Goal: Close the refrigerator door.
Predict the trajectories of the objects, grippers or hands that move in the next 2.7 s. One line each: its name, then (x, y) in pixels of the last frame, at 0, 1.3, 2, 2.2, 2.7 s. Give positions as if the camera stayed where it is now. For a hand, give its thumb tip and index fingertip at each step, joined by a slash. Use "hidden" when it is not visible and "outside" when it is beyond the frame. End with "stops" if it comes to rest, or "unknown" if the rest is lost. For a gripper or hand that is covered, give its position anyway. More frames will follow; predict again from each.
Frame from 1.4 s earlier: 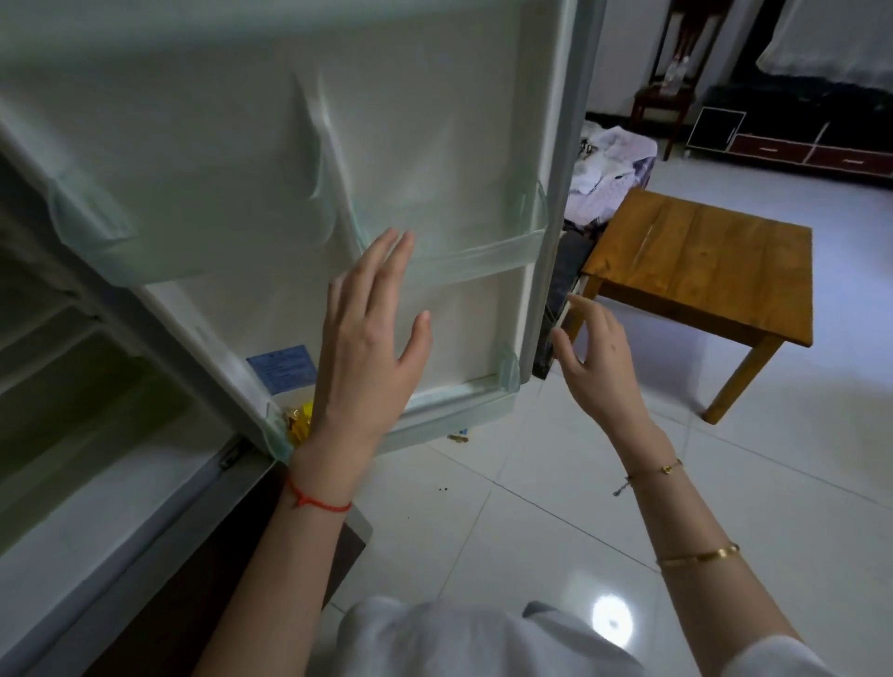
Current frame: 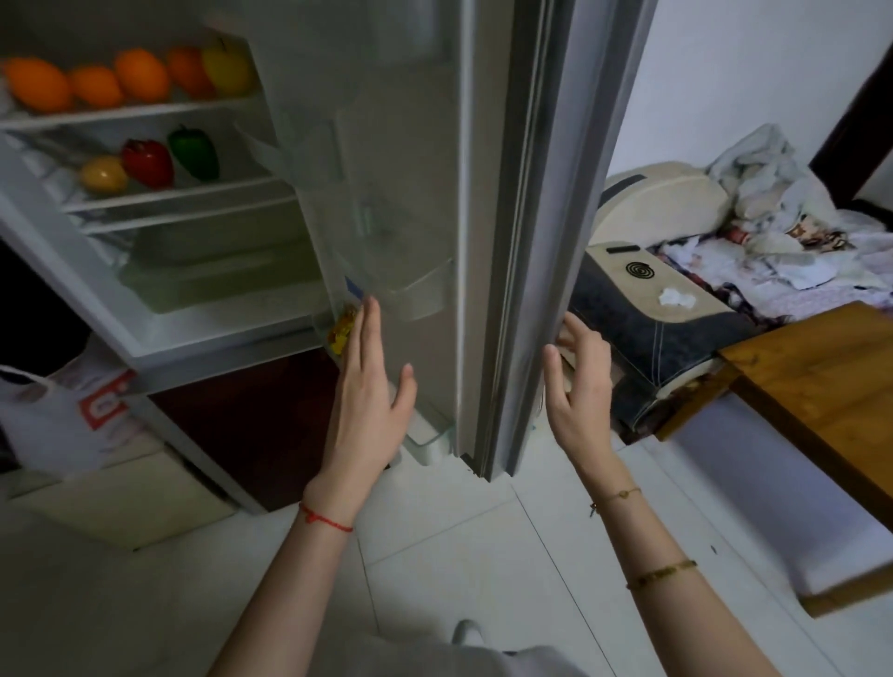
dark red refrigerator door: (446, 223) (82, 249) (35, 162) (39, 157) (52, 132)
left hand: (410, 363)/(371, 295) (57, 461)/outside outside outside outside
right hand: (551, 347)/(559, 316) (61, 389)/(52, 326) outside outside outside

